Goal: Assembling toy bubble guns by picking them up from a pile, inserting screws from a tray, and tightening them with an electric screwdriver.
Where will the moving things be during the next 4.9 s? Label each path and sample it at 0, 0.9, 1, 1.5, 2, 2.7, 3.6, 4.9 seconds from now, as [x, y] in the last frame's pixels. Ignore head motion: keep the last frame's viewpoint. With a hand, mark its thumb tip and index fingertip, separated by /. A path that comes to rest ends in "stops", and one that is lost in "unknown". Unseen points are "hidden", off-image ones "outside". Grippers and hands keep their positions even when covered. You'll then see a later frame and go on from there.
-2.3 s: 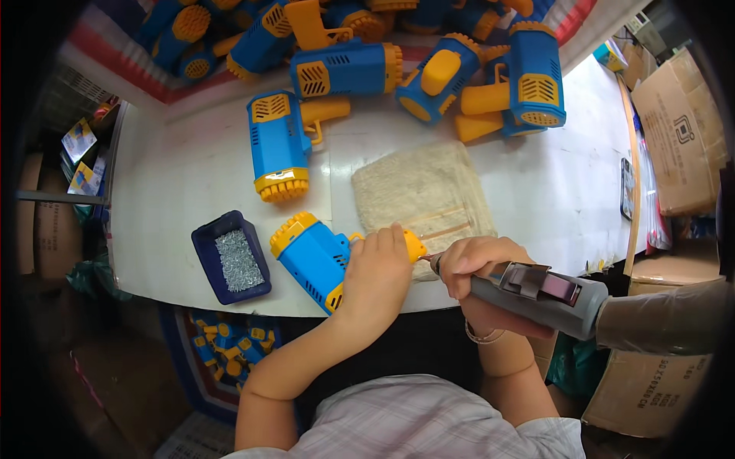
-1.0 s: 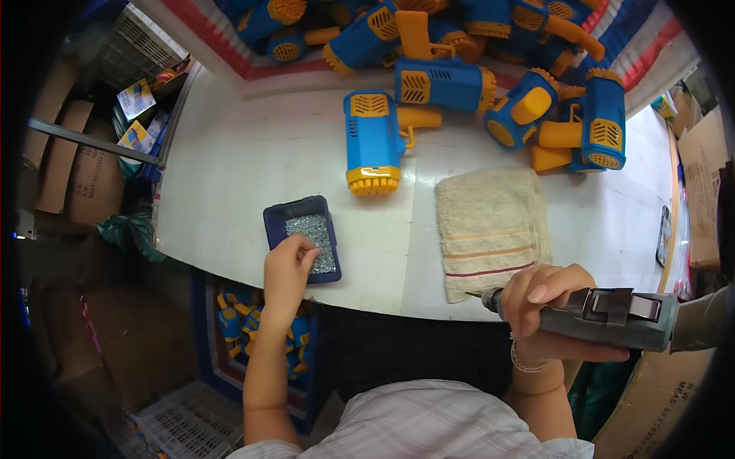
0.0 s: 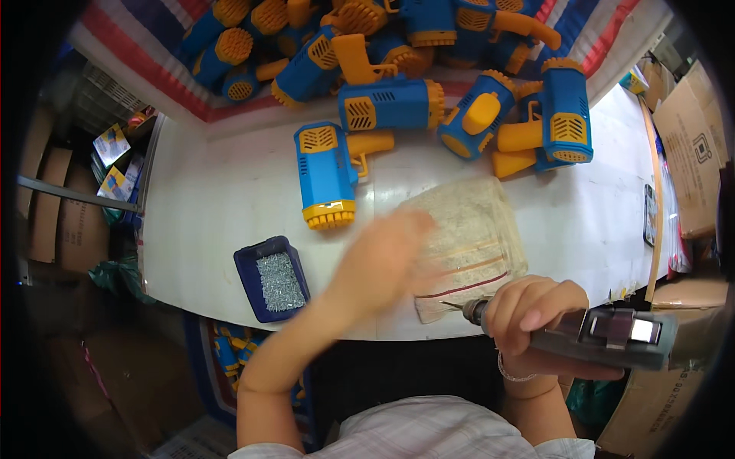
grey electric screwdriver: [580, 333] [604, 355] [603, 355] [569, 331] [544, 307] [568, 303] [550, 351] [595, 329]
blue and yellow bubble gun: [326, 172] [356, 291] [361, 303] [340, 260] [343, 259] [191, 382] hidden hidden
blue and yellow bubble gun: [389, 106] [389, 106] [389, 106] [389, 106] [389, 106] [389, 106] [389, 106] [322, 168]
left hand: [424, 252]/[418, 228] [424, 283]/[433, 248] [430, 315]/[440, 282] [416, 282]/[413, 253] [427, 285]/[424, 255] [256, 327]/[241, 302] [398, 310]/[399, 304] [390, 181]/[387, 152]
right hand: [604, 375]/[520, 330] [632, 398]/[568, 334] [633, 399]/[573, 337] [592, 378]/[503, 301] [565, 348]/[478, 278] [611, 349]/[526, 262] [600, 401]/[494, 342] [626, 374]/[549, 301]

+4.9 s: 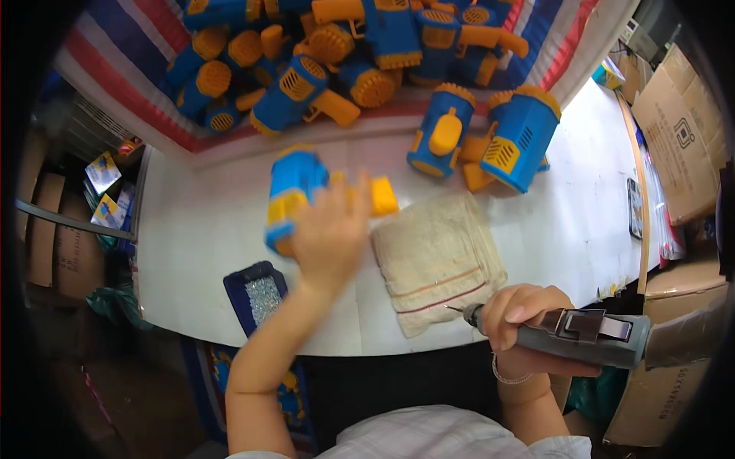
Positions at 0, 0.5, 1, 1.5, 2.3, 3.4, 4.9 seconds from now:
grey electric screwdriver: [563, 334] [513, 296] [504, 267] [528, 297] [511, 348] [557, 350] [507, 320]
blue and yellow bubble gun: [297, 201] [319, 266] [322, 266] [193, 402] hidden hidden hidden
blue and yellow bubble gun: [442, 131] [442, 131] [442, 131] [442, 131] [442, 131] [442, 131] [334, 277]
left hand: [362, 207]/[356, 180] [396, 284]/[390, 258] [400, 281]/[393, 252] [245, 347]/[235, 325] [273, 309]/[268, 302] [417, 323]/[417, 315] [414, 298]/[413, 265]
right hand: [602, 374]/[512, 311] [520, 338]/[445, 261] [549, 315]/[449, 239] [579, 342]/[473, 246] [577, 385]/[461, 332] [599, 399]/[508, 355] [518, 346]/[454, 305]

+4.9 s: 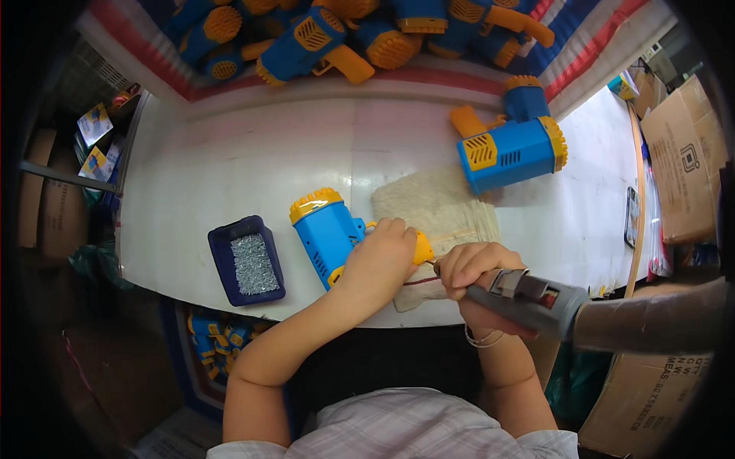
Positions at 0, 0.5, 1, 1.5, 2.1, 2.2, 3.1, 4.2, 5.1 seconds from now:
grey electric screwdriver: [519, 298] [571, 284] [538, 308] [549, 329] [606, 319] [603, 323] [538, 292] [544, 292] [566, 335]
blue and yellow bubble gun: [330, 238] [198, 264] hidden hidden hidden hidden hidden hidden hidden
blue and yellow bubble gun: [511, 155] [511, 155] [511, 155] [511, 155] [511, 155] [505, 157] [331, 236] [198, 343] hidden
left hand: [412, 269]/[415, 233] [300, 307]/[265, 241] [265, 266]/[259, 268] [402, 295]/[404, 284] [474, 156]/[460, 148] [467, 112]/[453, 122] [396, 263]/[403, 234] [261, 274]/[256, 262] [411, 295]/[415, 289]
right hand: [530, 327]/[463, 278] [606, 332]/[537, 240] [590, 357]/[491, 276] [601, 380]/[500, 314] [634, 370]/[578, 300] [635, 371]/[573, 302] [553, 341]/[470, 250] [589, 340]/[498, 233] [610, 389]/[548, 329]

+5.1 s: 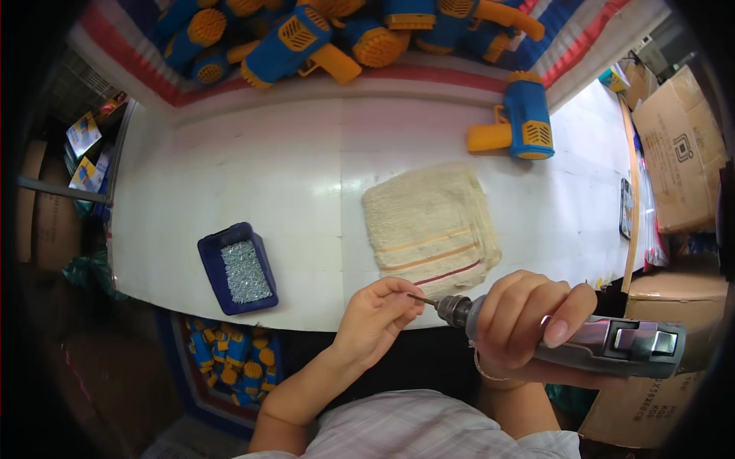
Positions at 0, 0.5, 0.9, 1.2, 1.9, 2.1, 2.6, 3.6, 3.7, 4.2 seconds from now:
grey electric screwdriver: [572, 337] [624, 317] [635, 318] [621, 325] [547, 288] [533, 286] [581, 281] [539, 345] [546, 342] [560, 322]
blue and yellow bubble gun: [528, 116] [528, 116] [541, 113] [491, 96] [340, 231] [336, 231] [187, 323] hidden hidden hidden
left hand: [408, 298]/[412, 291] [459, 288]/[461, 288] [492, 153]/[489, 122] [434, 150]/[420, 95] [414, 265]/[408, 243] [414, 267]/[411, 241] [321, 358]/[278, 285] [378, 307]/[381, 299] [386, 296]/[394, 291] [388, 283]/[398, 283]
right hand: [617, 389]/[554, 333] [655, 363]/[596, 327] [656, 360]/[611, 305] [647, 364]/[601, 308] [507, 287]/[485, 261] [556, 334]/[472, 266] [614, 331]/[550, 218] [580, 371]/[497, 338] [558, 353]/[510, 340] [605, 372]/[520, 318]

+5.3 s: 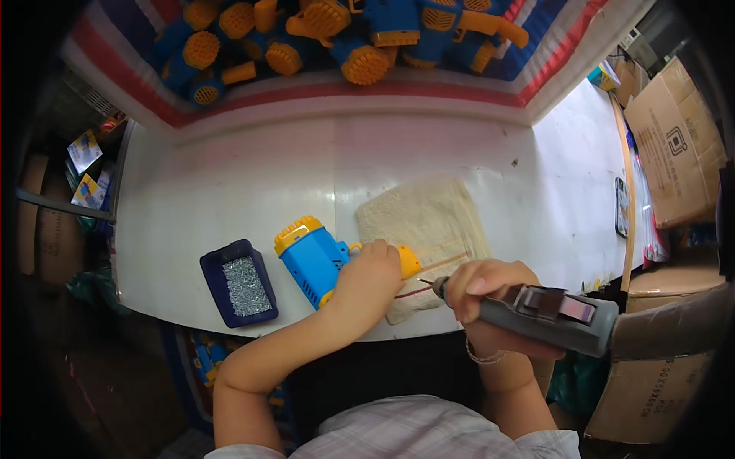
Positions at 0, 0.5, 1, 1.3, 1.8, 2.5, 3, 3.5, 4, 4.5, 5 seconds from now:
grey electric screwdriver: [534, 313] [516, 294] [553, 300] [525, 301] [510, 316] [525, 340] [557, 326] [584, 307] [577, 316] [578, 328] [531, 312]
blue and yellow bubble gun: [314, 262] [316, 260] [237, 273] [174, 380] hidden hidden hidden hidden hidden hidden hidden
blue and yellow bubble gun: [281, 53] [281, 53] [281, 53] [281, 53] [281, 53] [281, 53] [281, 53] [283, 47] [281, 186] [334, 238] [338, 238]
left hand: [396, 284]/[391, 259] [402, 284]/[396, 258] [349, 299]/[328, 245] [230, 314]/[215, 297] [260, 284]/[254, 282] [380, 306]/[385, 303] [401, 245]/[408, 214] [303, 44]/[286, 27] [290, 142]/[275, 96] [402, 264]/[410, 234] [401, 268]/[409, 244]
right hand: [562, 354]/[475, 281] [462, 280]/[455, 276] [595, 349]/[524, 236] [574, 346]/[476, 251] [571, 359]/[456, 287] [584, 364]/[498, 346] [611, 356]/[510, 327] [614, 345]/[535, 284] [612, 359]/[534, 294] [614, 372]/[538, 304] [546, 366]/[471, 275]

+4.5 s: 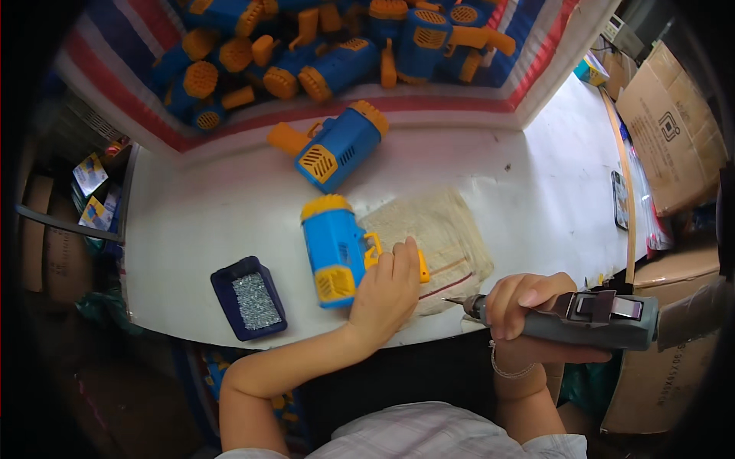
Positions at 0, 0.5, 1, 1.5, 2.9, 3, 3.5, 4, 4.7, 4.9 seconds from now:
grey electric screwdriver: [568, 318] [523, 307] [508, 288] [517, 303] [508, 340] [514, 338] [544, 329] [546, 316] [508, 302] [537, 304]
blue and yellow bubble gun: [334, 251] [338, 252] [336, 256] [189, 393] hidden hidden hidden hidden hidden hidden
blue and yellow bubble gun: [341, 146] [341, 146] [341, 146] [341, 146] [341, 146] [341, 146] [348, 156] [339, 246] [344, 248] [320, 256]
left hand: [401, 273]/[407, 244] [401, 277]/[407, 254] [404, 276]/[410, 249] [243, 339]/[230, 313] [375, 322]/[381, 319] [378, 320]/[388, 321] [302, 128]/[301, 138] [397, 282]/[401, 256] [403, 282]/[409, 250] [384, 274]/[386, 248]
right hand: [611, 358]/[526, 297] [542, 357]/[464, 276] [545, 335]/[467, 251] [571, 342]/[472, 242] [569, 385]/[475, 347] [572, 385]/[482, 348] [571, 360]/[492, 323] [581, 359]/[493, 289] [509, 314]/[455, 292] [578, 351]/[483, 275]

